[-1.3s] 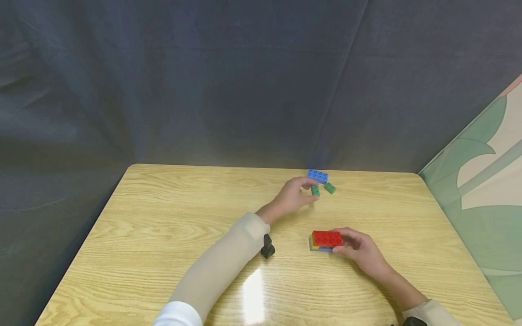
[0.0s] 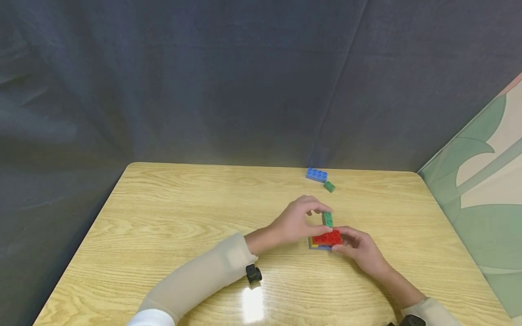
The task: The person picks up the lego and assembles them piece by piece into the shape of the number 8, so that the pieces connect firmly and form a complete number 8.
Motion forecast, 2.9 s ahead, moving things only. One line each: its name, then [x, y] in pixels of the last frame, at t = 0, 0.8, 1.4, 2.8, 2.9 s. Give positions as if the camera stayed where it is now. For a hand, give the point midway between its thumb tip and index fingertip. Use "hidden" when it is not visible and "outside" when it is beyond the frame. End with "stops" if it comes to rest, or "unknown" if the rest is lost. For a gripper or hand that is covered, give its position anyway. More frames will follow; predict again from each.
small green lego brick: [327, 219] [322, 231] [320, 233] stops
left hand: [338, 222] [333, 233] [329, 235] stops

